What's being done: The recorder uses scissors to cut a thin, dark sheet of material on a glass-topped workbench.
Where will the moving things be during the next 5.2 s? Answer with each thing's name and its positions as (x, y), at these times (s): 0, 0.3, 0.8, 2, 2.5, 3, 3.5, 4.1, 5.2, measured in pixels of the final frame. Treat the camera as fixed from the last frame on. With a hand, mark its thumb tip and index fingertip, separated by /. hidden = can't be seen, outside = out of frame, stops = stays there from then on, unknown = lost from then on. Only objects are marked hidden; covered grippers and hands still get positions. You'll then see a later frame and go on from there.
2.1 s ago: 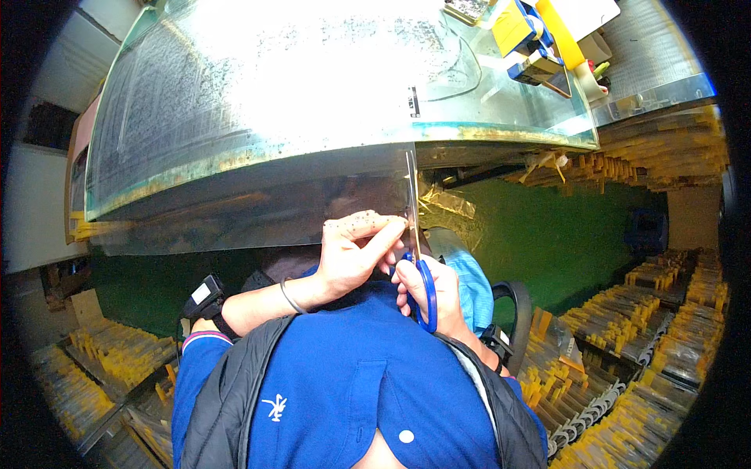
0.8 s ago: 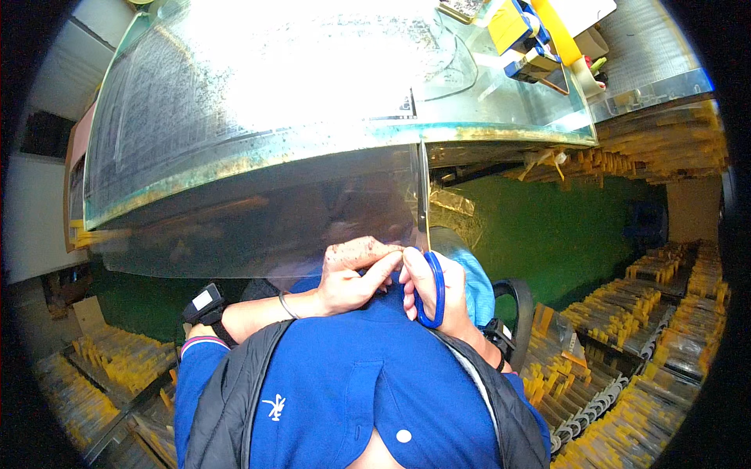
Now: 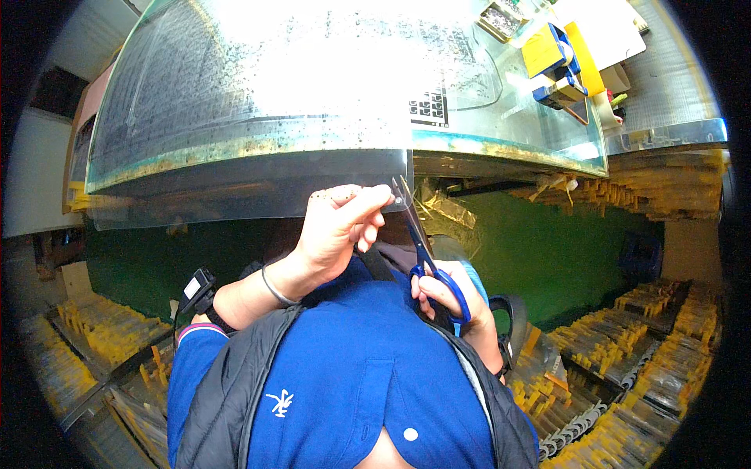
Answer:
blue-handled scissors: (425, 253) (420, 257) (417, 252) (434, 238) (427, 242) (490, 54) (458, 166) (440, 156) (421, 255)
thin translucent plastic sheet: (252, 127) (255, 127) (264, 139) (282, 176) (278, 174) (284, 133) (257, 109) (258, 101) (271, 109)
left hand: (381, 192)/(385, 203) (387, 196)/(390, 201) (396, 211)/(400, 214) (422, 269)/(415, 287) (423, 271)/(422, 286) (338, 258)/(371, 218) outside (395, 139)/(407, 90) (410, 189)/(416, 188)
right hand: (415, 281)/(417, 293) (400, 281)/(409, 298) (398, 274)/(411, 288) (411, 254)/(415, 267) (406, 259)/(407, 272) (459, 81)/(475, 58) (405, 187)/(401, 189) (397, 178)/(396, 174) (413, 266)/(396, 291)

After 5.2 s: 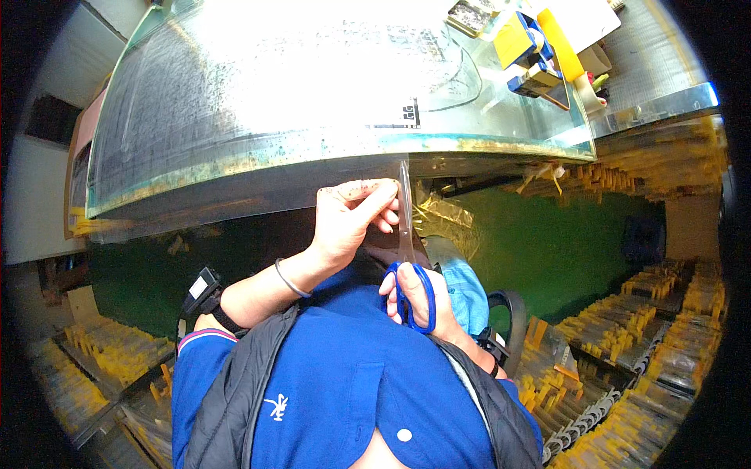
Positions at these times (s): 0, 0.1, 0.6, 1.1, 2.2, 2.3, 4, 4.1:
blue-handled scissors: (407, 254) (409, 256) (413, 254) (414, 255) (422, 254) (424, 257) (409, 252) (409, 252)
thin translucent plastic sheet: (252, 127) (253, 128) (256, 143) (255, 166) (252, 163) (252, 154) (248, 164) (249, 165)
left hand: (390, 191)/(397, 189) (392, 193)/(398, 191) (391, 210)/(396, 209) (388, 237)/(393, 235) (382, 243)/(389, 242) (377, 228)/(385, 228) (382, 225)/(389, 228) (383, 226)/(389, 229)
right hand: (399, 266)/(386, 292) (396, 268)/(387, 292) (394, 271)/(395, 288) (395, 271)/(396, 289) (401, 270)/(405, 287) (402, 272)/(408, 285) (388, 275)/(401, 285) (388, 275)/(401, 285)

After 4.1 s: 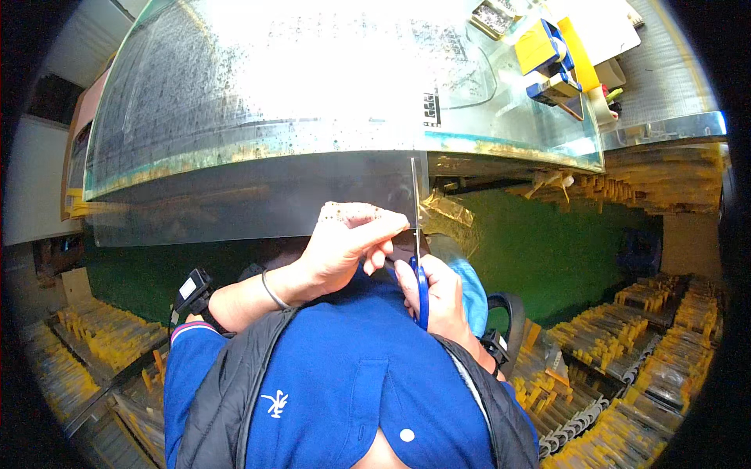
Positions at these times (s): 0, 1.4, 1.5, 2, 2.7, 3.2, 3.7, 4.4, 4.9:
blue-handled scissors: (418, 249) (427, 228) (429, 228) (486, 231) (467, 202) (420, 167) (425, 252) (414, 252) (415, 251)
thin translucent plastic sheet: (258, 150) (274, 177) (274, 176) (258, 125) (261, 81) (242, 98) (250, 103) (255, 111) (258, 130)
left hand: (397, 221)/(402, 225) (418, 267)/(416, 281) (418, 264)/(418, 279) (142, 197)/(150, 189) outside (312, 5)/outside (388, 181)/(395, 178) (401, 183)/(407, 182) (397, 204)/(403, 203)
right hand: (396, 271)/(407, 281) (404, 243)/(417, 263) (404, 247)/(415, 265) (460, 232)/(439, 233) (420, 209)/(425, 206) (375, 190)/(385, 192) (434, 264)/(395, 287) (399, 265)/(390, 288) (395, 267)/(394, 285)

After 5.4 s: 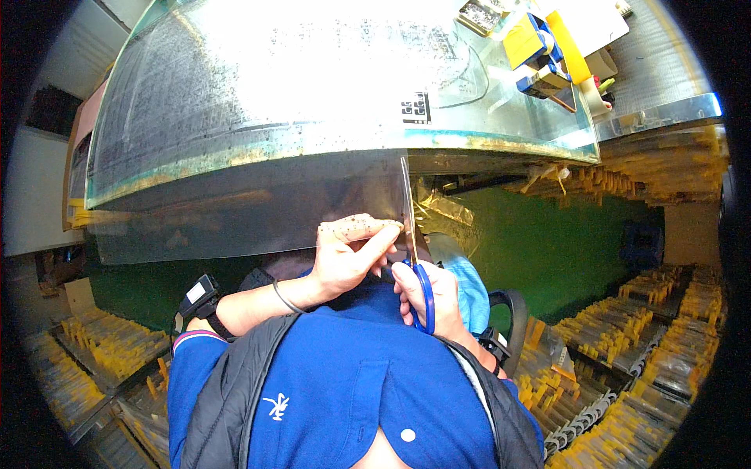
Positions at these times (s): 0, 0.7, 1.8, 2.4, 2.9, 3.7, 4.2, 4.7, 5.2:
blue-handled scissors: (414, 252) (422, 246) (417, 262) (417, 245) (413, 253) (418, 246) (426, 235) (424, 234) (435, 241)
thin translucent plastic sheet: (252, 162) (261, 184) (246, 123) (245, 126) (251, 137) (258, 166) (268, 182) (268, 184) (266, 171)
left hand: (393, 231)/(399, 230) (393, 263)/(399, 256) (362, 191)/(371, 199) (369, 193)/(373, 197) (382, 207)/(387, 208) (401, 242)/(405, 246) (412, 267)/(404, 282) (411, 275)/(407, 288) (405, 263)/(409, 271)
right hand: (394, 269)/(394, 288) (407, 258)/(397, 277) (407, 284)/(412, 294) (413, 273)/(416, 292) (393, 275)/(410, 289) (398, 265)/(403, 272) (404, 258)/(412, 265) (402, 249)/(412, 268) (421, 257)/(416, 260)

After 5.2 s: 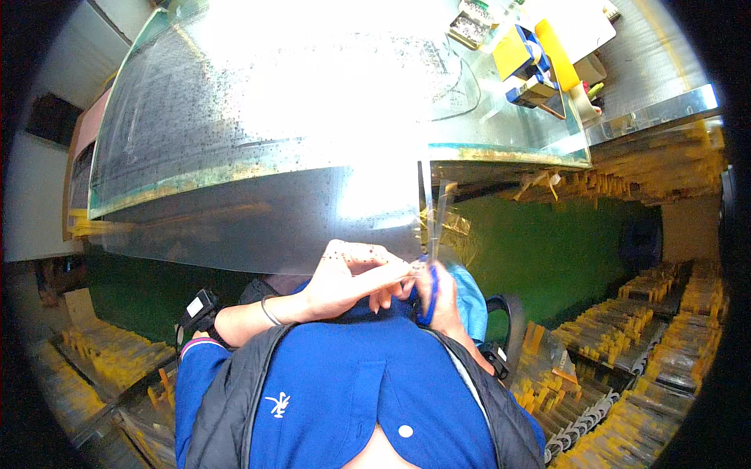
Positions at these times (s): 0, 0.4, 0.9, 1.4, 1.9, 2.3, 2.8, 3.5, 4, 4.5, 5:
blue-handled scissors: (429, 249) (457, 60) (418, 171) (409, 253) (407, 254) (408, 259) (408, 259) (415, 254) (414, 255) (413, 266) (410, 247)
thin translucent plastic sheet: (268, 185) (264, 125) (243, 129) (238, 126) (248, 128) (253, 146) (252, 163) (257, 193) (258, 198) (245, 142) (239, 146)
left hand: (400, 269)/(405, 277) (283, 199)/(312, 168) (320, 30)/(338, 43) (372, 195)/(377, 194) (386, 195)/(391, 190) (392, 203)/(397, 203) (388, 224)/(392, 224) (391, 265)/(396, 262) (388, 271)/(394, 270) (360, 203)/(371, 209) (361, 199)/(366, 208)
right hand: (416, 264)/(412, 267) (422, 95)/(446, 78) (372, 197)/(380, 199) (410, 269)/(383, 283) (412, 260)/(385, 293) (389, 274)/(388, 295) (388, 277)/(390, 292) (400, 268)/(394, 283) (398, 267)/(396, 290) (400, 287)/(409, 297) (407, 278)/(411, 291)

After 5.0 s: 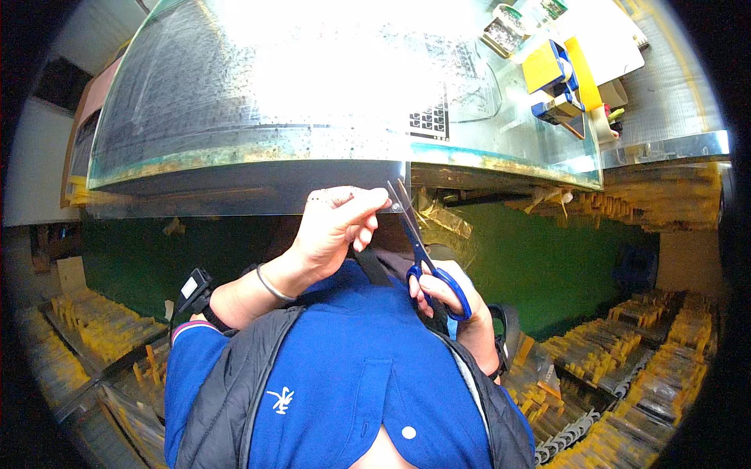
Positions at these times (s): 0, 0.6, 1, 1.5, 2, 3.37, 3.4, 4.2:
blue-handled scissors: (420, 250) (415, 262) (418, 255) (429, 244) (425, 244) (549, 132) (547, 129) (522, 141)
thin translucent plastic sheet: (256, 127) (263, 135) (265, 150) (280, 170) (280, 182) (254, 136) (255, 135) (211, 92)
left hand: (379, 196)/(382, 206) (395, 210)/(395, 218) (405, 232)/(407, 240) (418, 265)/(411, 280) (419, 277)/(417, 290) (154, 194)/(141, 190) (161, 191)/(147, 182) (94, 130)/(94, 133)
right hand: (415, 281)/(416, 294) (395, 282)/(404, 297) (397, 271)/(400, 282) (405, 272)/(408, 271) (407, 264)/(412, 275) (518, 130)/(522, 131) (515, 132)/(519, 134) (489, 144)/(495, 142)

